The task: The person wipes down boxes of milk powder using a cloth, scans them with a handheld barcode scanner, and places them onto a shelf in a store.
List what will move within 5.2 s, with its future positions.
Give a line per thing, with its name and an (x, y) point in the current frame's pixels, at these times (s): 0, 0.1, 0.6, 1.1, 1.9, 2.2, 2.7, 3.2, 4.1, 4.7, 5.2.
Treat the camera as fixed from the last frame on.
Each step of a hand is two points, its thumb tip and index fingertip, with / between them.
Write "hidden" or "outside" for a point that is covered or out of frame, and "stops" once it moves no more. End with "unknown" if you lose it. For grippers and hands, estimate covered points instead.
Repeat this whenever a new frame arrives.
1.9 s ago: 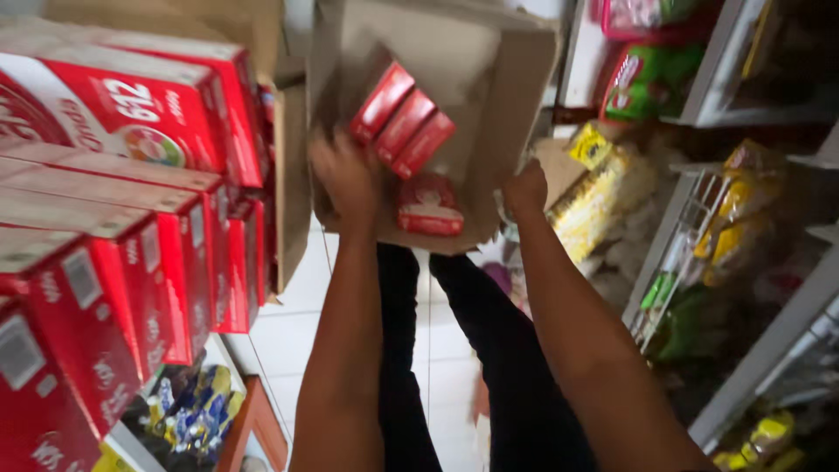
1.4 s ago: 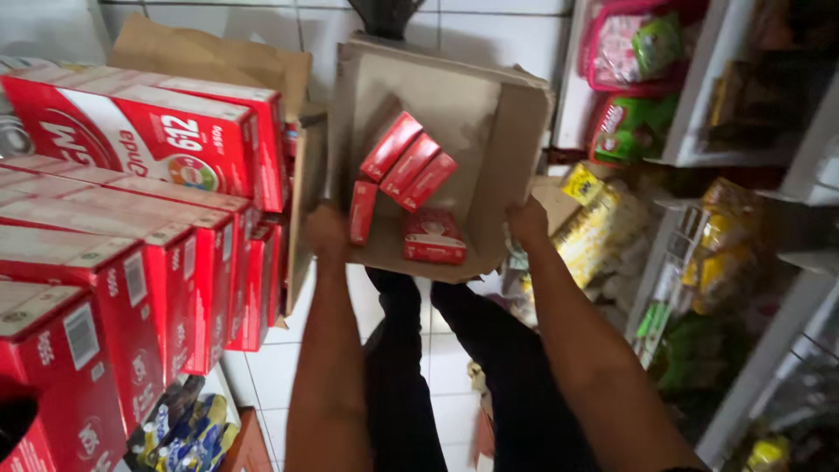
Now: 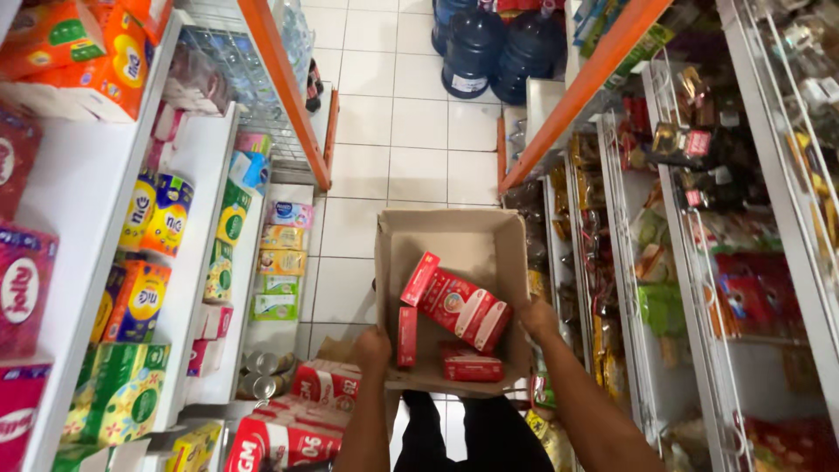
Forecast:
open cardboard carton: (452, 296) (452, 297) (443, 263) (435, 287) stops
green checked cloth: hidden hidden hidden (582, 352) (376, 402) outside outside outside outside outside outside
red SGM Eksplor milk box: (419, 278) (419, 278) (419, 278) (421, 263) outside outside outside outside outside outside outside
left hand: (382, 320)/(380, 332) (382, 320)/(380, 330) (372, 304)/(364, 308) (428, 292)/(408, 278) outside/(291, 466) outside outside outside outside outside outside
right hand: (520, 297)/(526, 298) (519, 296)/(527, 297) (507, 287)/(518, 283) (589, 331)/(582, 328) outside/(317, 454) outside outside outside outside outside outside

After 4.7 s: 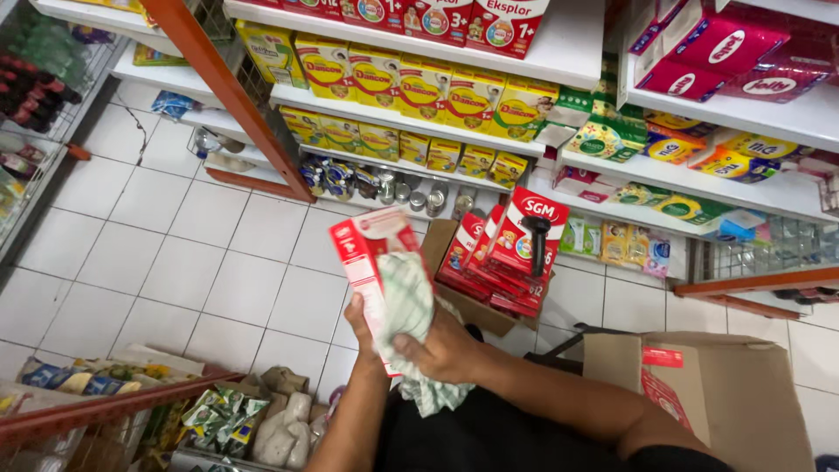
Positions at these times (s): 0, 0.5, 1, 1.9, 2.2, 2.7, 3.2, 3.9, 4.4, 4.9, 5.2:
green checked cloth: (414, 321) (422, 284) (453, 290) (461, 292) (397, 303) (390, 283) (419, 295) (436, 317) (466, 269) (444, 293) (423, 284)
red SGM Eksplor milk box: (378, 275) (395, 297) (418, 306) (415, 282) (353, 288) (400, 295) (385, 258) (371, 309) (413, 277) (367, 266) (382, 314)
left hand: (356, 299)/(390, 268) (380, 309)/(415, 274) (404, 313)/(436, 285) (394, 285)/(412, 264) (375, 268)/(389, 241) (388, 245)/(407, 225) (355, 235)/(371, 237) (297, 316)/(351, 254) (416, 275)/(404, 255) (352, 262)/(358, 251) (394, 287)/(417, 269)
right hand: (399, 339)/(395, 282) (412, 309)/(405, 265) (438, 305)/(441, 261) (454, 267)/(432, 270) (395, 334)/(378, 289) (387, 304)/(385, 243) (410, 308)/(395, 281) (400, 290)/(384, 261) (452, 235)/(449, 218) (430, 303)/(420, 284) (402, 289)/(398, 270)

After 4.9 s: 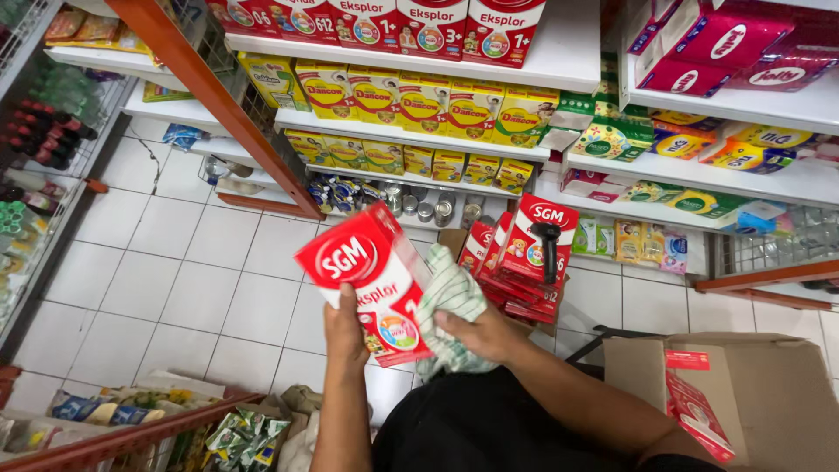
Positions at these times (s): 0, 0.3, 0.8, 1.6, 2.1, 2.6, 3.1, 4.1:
green checked cloth: (448, 308) (427, 299) (459, 294) (484, 291) (440, 295) (491, 276) (581, 269) (517, 251)
red SGM Eksplor milk box: (371, 285) (388, 332) (402, 288) (404, 277) (373, 299) (413, 272) (396, 258) (430, 202)
left hand: (355, 281)/(361, 270) (398, 305)/(420, 285) (335, 299)/(375, 276) (392, 275)/(371, 255) (351, 307)/(376, 275) (400, 293)/(395, 274) (371, 271)/(383, 257) (408, 206)/(416, 205)
right hand: (434, 320)/(423, 300) (406, 306)/(402, 287) (440, 304)/(437, 281) (464, 304)/(453, 290) (419, 302)/(418, 275) (477, 265)/(477, 250) (611, 241)/(621, 230) (533, 252)/(546, 243)

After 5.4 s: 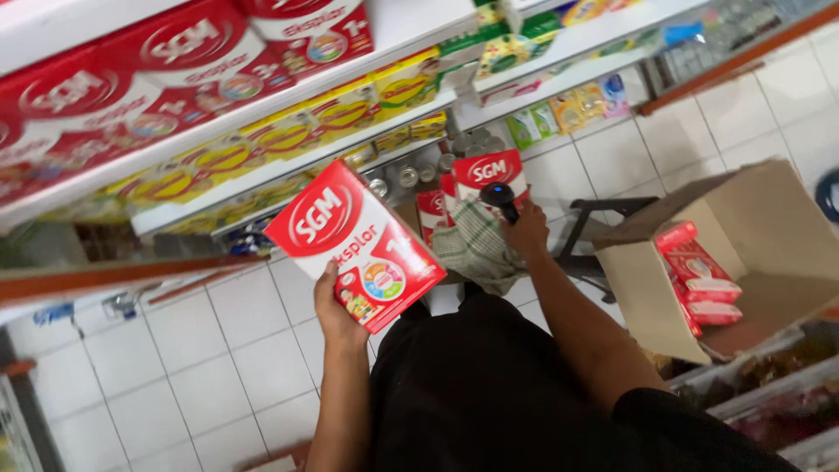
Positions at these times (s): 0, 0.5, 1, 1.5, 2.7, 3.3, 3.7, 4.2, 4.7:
black barcode scanner: (501, 201) (481, 197) (456, 251) (439, 276) (522, 207) (522, 210) (508, 197) (480, 168) (480, 168)
red SGM Eksplor milk box: (355, 246) (343, 255) (302, 271) (310, 285) (431, 240) (386, 234) (412, 159) (366, 8) (355, 5)
left hand: (332, 264)/(346, 251) (313, 284)/(328, 262) (275, 308)/(289, 271) (284, 317)/(298, 282) (415, 261)/(417, 241) (378, 255)/(375, 240) (397, 181)/(380, 161) (332, 49)/(278, 13) (309, 47)/(272, 18)
right hand: (502, 222)/(525, 203) (490, 224)/(493, 216) (475, 277)/(457, 244) (470, 289)/(448, 255) (518, 225)/(528, 213) (529, 235)/(540, 209) (456, 188)/(448, 145) (373, 52)/(377, 33) (373, 41)/(381, 10)

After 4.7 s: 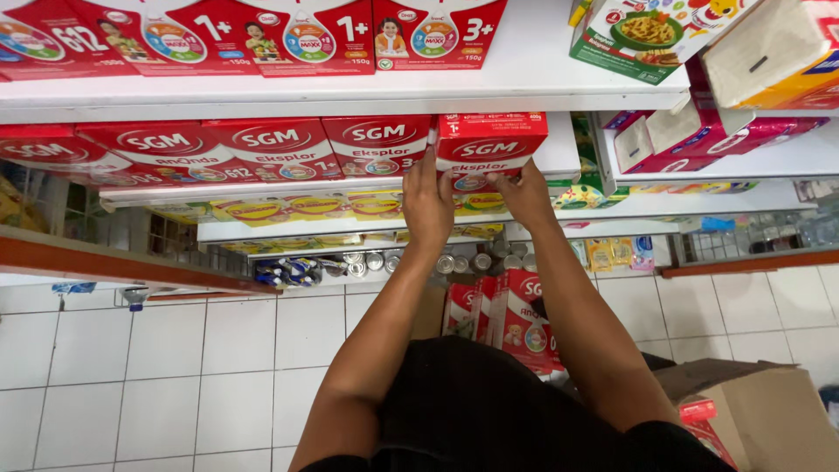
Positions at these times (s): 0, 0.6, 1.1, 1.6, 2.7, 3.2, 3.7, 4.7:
green checked cloth: (483, 361) (483, 361) (483, 361) (483, 361) (483, 361) (483, 361) (470, 381) (473, 406)
red SGM Eksplor milk box: (489, 151) (484, 151) (488, 147) (484, 148) (477, 145) (500, 184) stops
left hand: (448, 173)/(430, 147) (443, 175)/(427, 154) (455, 203)/(447, 189) (464, 201)/(452, 177) (470, 206)/(451, 175) (452, 263)/(443, 246) (465, 334)/(457, 327) (488, 456)/(474, 432)
right hand: (489, 176)/(503, 156) (487, 169)/(506, 146) (492, 162)/(510, 142) (488, 161)/(510, 140) (475, 171)/(504, 142) (516, 242)/(546, 216) (472, 408)/(477, 402) (497, 435)/(493, 427)

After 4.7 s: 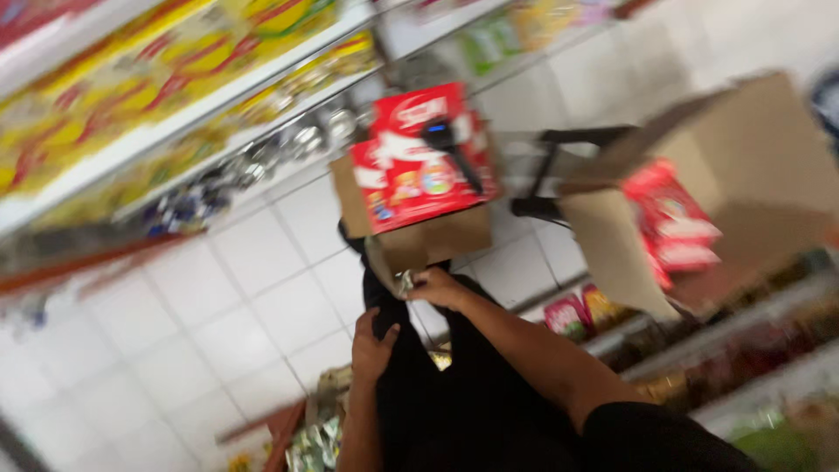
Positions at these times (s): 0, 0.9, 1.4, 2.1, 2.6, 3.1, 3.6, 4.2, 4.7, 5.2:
green checked cloth: (391, 273) (610, 289) (597, 284) (629, 255) (582, 336) (488, 384) (406, 426) outside (354, 424) outside
red SGM Eksplor milk box: hidden (722, 284) (722, 284) (717, 265) (713, 325) outside outside outside outside (331, 471)
left hand: (396, 324)/(375, 307) (600, 311)/(591, 306) (592, 299)/(571, 308) (616, 275)/(613, 268) (596, 340)/(552, 292) outside/(387, 408) outside (333, 470)/(307, 431) outside/(304, 434) (295, 457)/(286, 434)
right hand: (407, 296)/(405, 289) (719, 296)/(721, 295) (661, 303)/(674, 289) (710, 284)/(724, 264) (729, 293)/(736, 245) (433, 355)/(416, 347) (398, 372)/(394, 349) (383, 425)/(366, 408) (347, 364)/(339, 350) (320, 425)/(303, 389)

